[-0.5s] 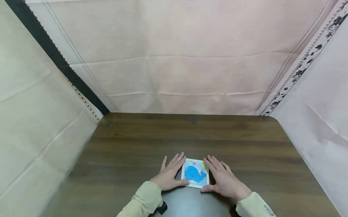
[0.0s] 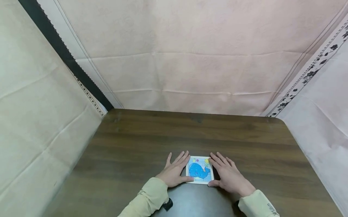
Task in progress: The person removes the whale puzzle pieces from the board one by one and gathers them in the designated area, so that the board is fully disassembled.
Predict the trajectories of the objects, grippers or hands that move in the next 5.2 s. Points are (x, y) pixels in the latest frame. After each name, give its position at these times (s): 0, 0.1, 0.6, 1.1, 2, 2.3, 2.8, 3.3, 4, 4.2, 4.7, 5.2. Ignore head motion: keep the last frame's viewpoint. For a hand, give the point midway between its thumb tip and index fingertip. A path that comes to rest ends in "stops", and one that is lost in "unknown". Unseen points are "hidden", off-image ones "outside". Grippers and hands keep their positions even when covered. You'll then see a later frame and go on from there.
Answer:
right hand: (206, 171) (207, 171) (206, 169) (194, 164) stops

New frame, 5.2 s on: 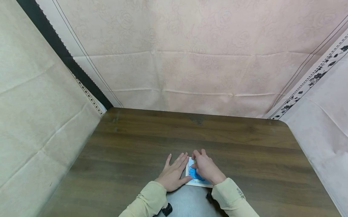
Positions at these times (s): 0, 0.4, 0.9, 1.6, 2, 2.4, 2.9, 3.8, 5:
light blue corner puzzle piece: (191, 163) (192, 163) (192, 162) (192, 162) (194, 163) (196, 163) (221, 160) (229, 165) (229, 165)
right hand: (193, 164) (191, 163) (191, 163) (192, 164) (192, 164) (196, 162) (221, 157) (230, 164) (230, 163)

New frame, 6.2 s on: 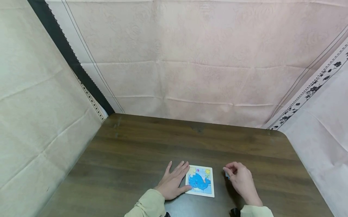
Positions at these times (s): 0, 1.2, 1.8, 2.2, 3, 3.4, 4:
right hand: (223, 169) (204, 179) (201, 179) (199, 178) stops

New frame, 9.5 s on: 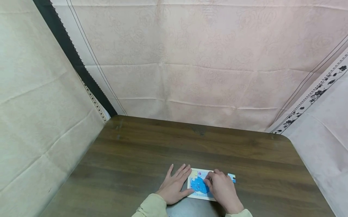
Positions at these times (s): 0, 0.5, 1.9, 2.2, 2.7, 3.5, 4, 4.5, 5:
blue puzzle piece with purple spot: (201, 174) (201, 174) (201, 174) (201, 174) (202, 174) (203, 175) (204, 178) (211, 180) (243, 179)
right hand: (203, 182) (198, 181) (196, 177) (197, 176) (197, 177) (198, 177) (200, 180) (209, 181) (238, 178)

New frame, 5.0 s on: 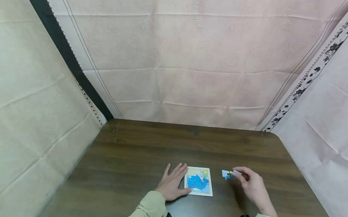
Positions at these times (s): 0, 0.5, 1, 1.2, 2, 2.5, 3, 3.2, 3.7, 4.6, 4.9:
right hand: (231, 172) (237, 173) (236, 175) (237, 175) (236, 174) (236, 174) (235, 174) (236, 175) (236, 169) (197, 176) (198, 177)

